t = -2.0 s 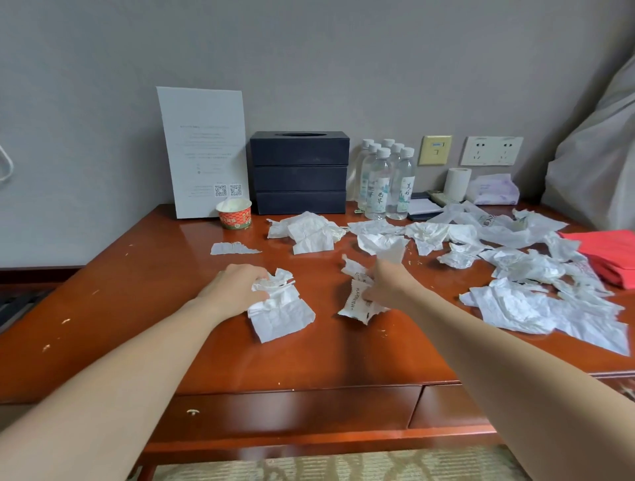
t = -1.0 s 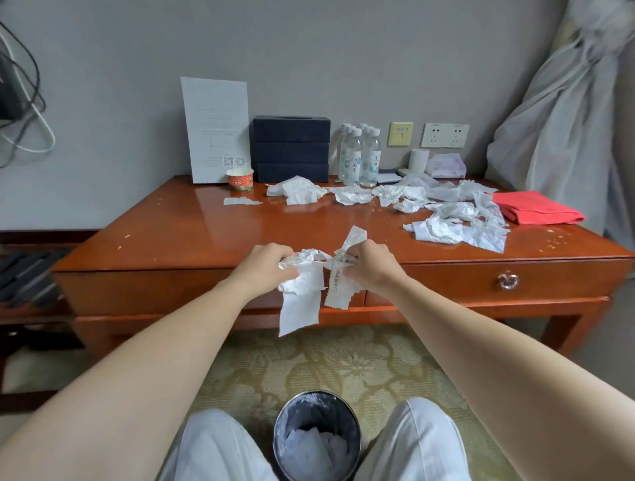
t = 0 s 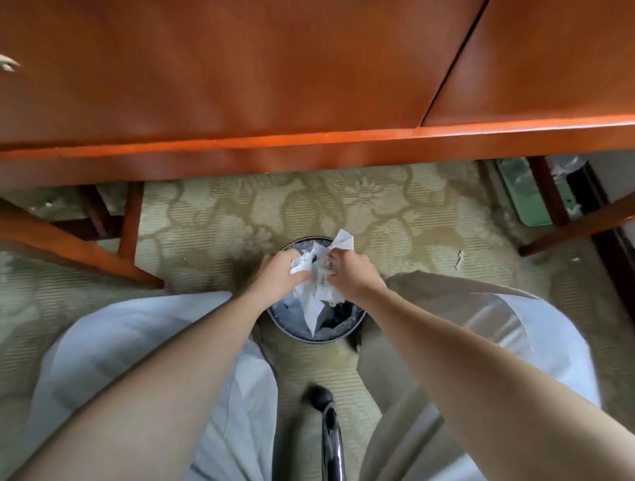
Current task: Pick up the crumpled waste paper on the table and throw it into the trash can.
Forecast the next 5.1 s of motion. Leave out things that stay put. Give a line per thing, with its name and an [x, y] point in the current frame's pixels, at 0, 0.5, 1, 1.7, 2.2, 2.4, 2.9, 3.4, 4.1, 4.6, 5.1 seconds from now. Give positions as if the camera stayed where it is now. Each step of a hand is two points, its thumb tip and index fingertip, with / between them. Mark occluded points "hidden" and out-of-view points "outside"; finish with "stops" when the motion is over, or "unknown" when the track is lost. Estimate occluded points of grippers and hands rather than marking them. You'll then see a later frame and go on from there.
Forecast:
white tissue sheet: [311, 290] [312, 275] hidden hidden hidden hidden hidden hidden hidden hidden hidden
white printed paper wrapper: [332, 268] [328, 281] [312, 287] [312, 287] [312, 287] [312, 287] [312, 287] [312, 287] [312, 287] [312, 287] hidden
small crumpled tissue ball: outside outside outside outside outside outside outside outside outside [270, 85] [295, 258]
large crumpled white tissue: outside outside outside outside outside outside outside outside outside [364, 76] [330, 251]
left hand: [311, 272]/[299, 262] [321, 294]/[309, 269] [339, 270]/[331, 234] [586, 140]/[590, 63] outside outside outside outside outside [254, 91]/[266, 58] [297, 280]/[297, 255]
right hand: [337, 273]/[328, 260] [335, 291]/[331, 262] [358, 283]/[352, 256] outside/[626, 121] outside outside outside outside outside [447, 25]/[395, 21] [355, 261]/[339, 235]

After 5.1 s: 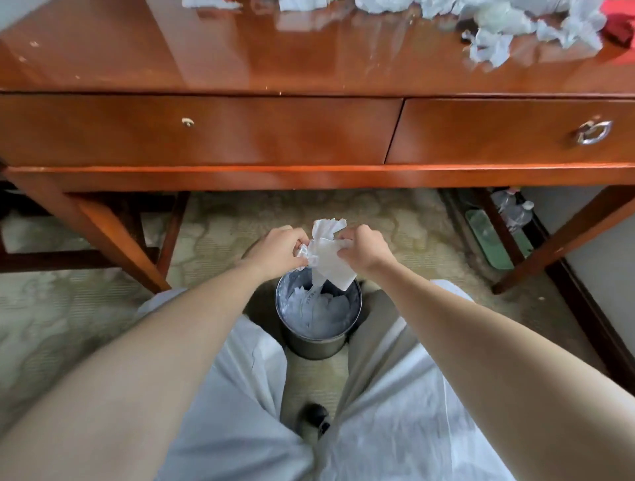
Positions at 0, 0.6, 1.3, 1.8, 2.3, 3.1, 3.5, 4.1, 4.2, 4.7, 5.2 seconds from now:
small crumpled tissue ball: [306, 254] [299, 295] hidden hidden hidden hidden hidden hidden hidden hidden hidden
large crumpled white tissue: [330, 254] [317, 296] [317, 300] [317, 300] [317, 300] hidden hidden hidden hidden hidden hidden
small crumpled white tissue: outside outside outside outside outside outside [393, 15] [387, 26] [388, 25] [366, 46] [323, 30]
torn paper scrap with dangling piece: [488, 47] [488, 47] [488, 47] [488, 47] [488, 47] [431, 32] [427, 43] [436, 48] [435, 50] [421, 55] outside
crumpled white tissue wad: [504, 18] [504, 18] [504, 18] [504, 18] [504, 18] [504, 18] [504, 18] [454, 17] [442, 23] [427, 26] [416, 27]
left hand: [308, 261]/[309, 246] [303, 306]/[298, 288] [299, 269]/[303, 248] [356, 184]/[362, 152] [424, 46]/[433, 17] [393, 7]/[384, 1] [370, 15]/[378, 16] [364, 26]/[373, 30] [364, 27]/[374, 29] [348, 42]/[352, 39] [304, 28]/[309, 27]
right hand: [347, 248]/[337, 235] [330, 290]/[323, 273] [338, 259]/[327, 250] [428, 178]/[410, 163] [534, 75]/[528, 50] [448, 42]/[435, 41] [434, 48]/[430, 49] [436, 42]/[435, 42] [438, 43]/[434, 44] [434, 42]/[415, 44] outside/[385, 1]

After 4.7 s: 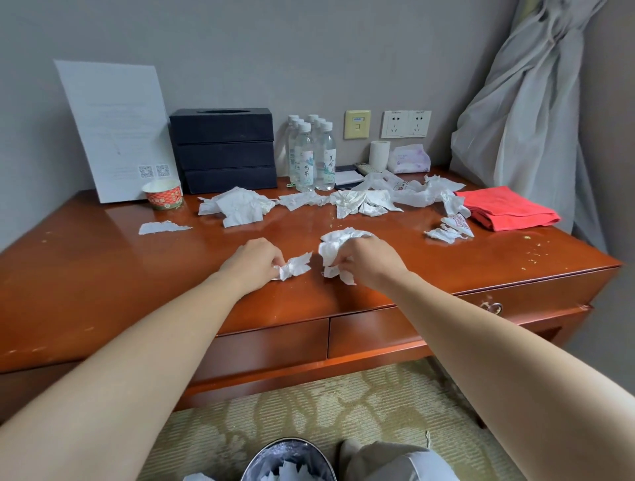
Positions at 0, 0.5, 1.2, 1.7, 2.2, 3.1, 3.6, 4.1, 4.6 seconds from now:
small crumpled white tissue: [295, 266] [253, 277] [235, 410] [249, 459] [269, 479] hidden hidden hidden hidden
torn paper scrap with dangling piece: [338, 273] [299, 258] [277, 401] [276, 444] [288, 459] hidden hidden hidden hidden
crumpled white tissue wad: [340, 244] [332, 244] [320, 244] stops
left hand: [279, 268]/[283, 261] [237, 282]/[242, 276] [211, 424]/[221, 412] [230, 472]/[237, 462] outside outside/[260, 460] [237, 470]/[244, 430] [229, 361]/[246, 348] [231, 236]/[236, 222]
right hand: [346, 264]/[333, 265] [308, 261]/[297, 263] [287, 408]/[277, 409] [284, 459]/[278, 457] [295, 473]/[286, 471] [293, 471]/[282, 467] [287, 445]/[271, 434] [319, 335]/[296, 319] [327, 251]/[317, 236]

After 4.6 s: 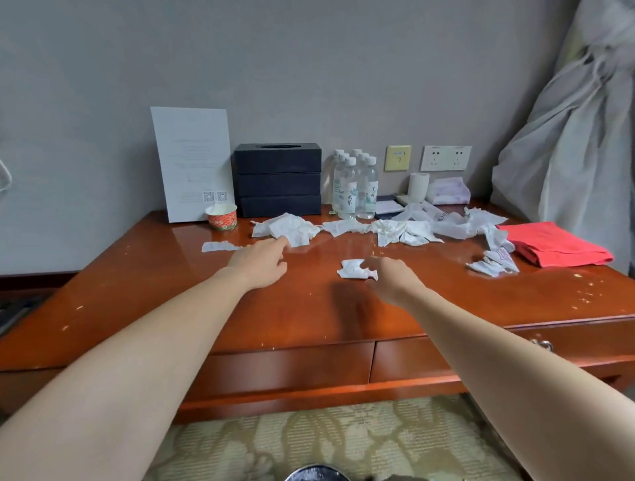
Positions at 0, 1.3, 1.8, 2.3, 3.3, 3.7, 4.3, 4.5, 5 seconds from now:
crumpled white tissue wad: [357, 270] [320, 267] [339, 282] [354, 273] [309, 259] [312, 259] [317, 286] [323, 323] [344, 459]
creased white tissue: [293, 230] [279, 262] [258, 295] [276, 250] [277, 258] [273, 263] [259, 286] [267, 321] [297, 456]
twisted white tissue: [345, 227] [345, 227] [345, 227] [345, 227] [303, 250] [300, 256] [296, 261] stops
left hand: [286, 259]/[290, 247] [270, 270]/[275, 268] [257, 299]/[260, 291] [264, 248]/[273, 238] [279, 256]/[280, 252] [271, 261]/[274, 257] [256, 283]/[258, 274] [262, 318]/[264, 306] [293, 452]/[295, 441]
right hand: [373, 279]/[362, 263] [326, 273]/[332, 272] [349, 285]/[346, 268] [365, 276]/[360, 248] [311, 262]/[319, 259] [319, 263]/[328, 261] [325, 291]/[338, 285] [331, 326]/[349, 322] [351, 464]/[367, 465]

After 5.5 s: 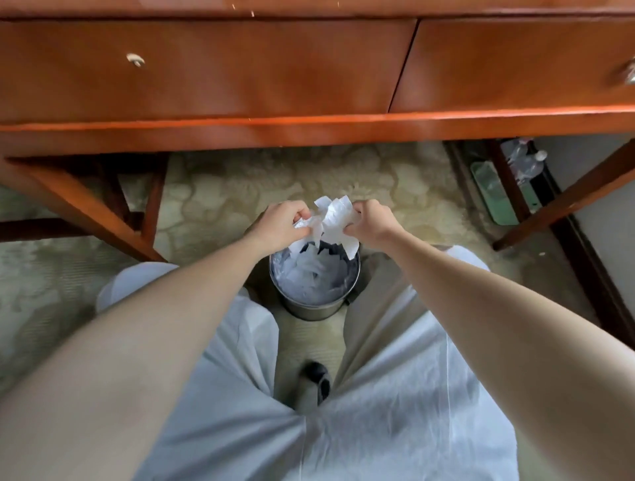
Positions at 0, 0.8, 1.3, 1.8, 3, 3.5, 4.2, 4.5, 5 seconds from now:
crumpled white tissue wad: [340, 222] [326, 247] [318, 251] hidden hidden hidden hidden hidden hidden
creased white tissue: [311, 227] [306, 254] [303, 253] hidden hidden hidden hidden hidden hidden
left hand: [309, 228]/[307, 221] [299, 259]/[301, 248] [296, 250]/[302, 240] [282, 221]/[291, 204] outside outside outside outside outside
right hand: [352, 229]/[358, 225] [330, 256]/[336, 243] [324, 254]/[325, 234] [319, 231]/[317, 198] outside outside outside outside outside

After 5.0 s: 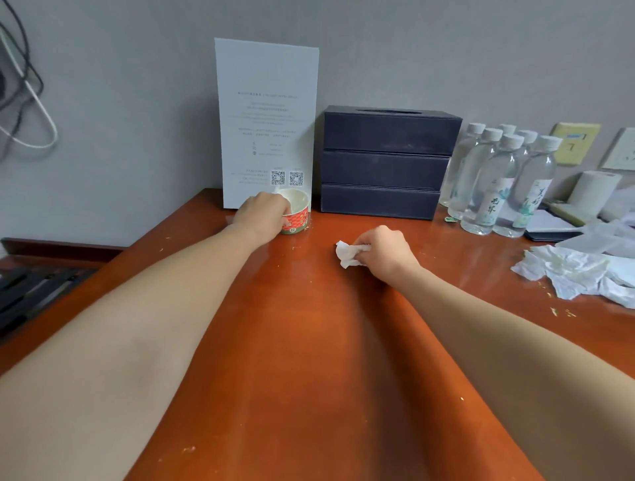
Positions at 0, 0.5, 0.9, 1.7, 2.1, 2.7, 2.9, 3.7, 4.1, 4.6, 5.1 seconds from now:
twisted white tissue: [350, 254] [390, 295] outside outside outside outside hidden hidden hidden hidden hidden
flat torn tissue strip: [302, 231] [327, 323] outside outside hidden hidden hidden hidden hidden hidden hidden
orange patterned paper cup: [294, 212] [323, 265] outside outside outside outside outside stops
left hand: [280, 217]/[285, 216] [301, 273]/[305, 268] outside outside outside outside outside outside unknown
right hand: [363, 253]/[351, 250] [404, 281]/[395, 270] outside outside outside outside outside outside unknown

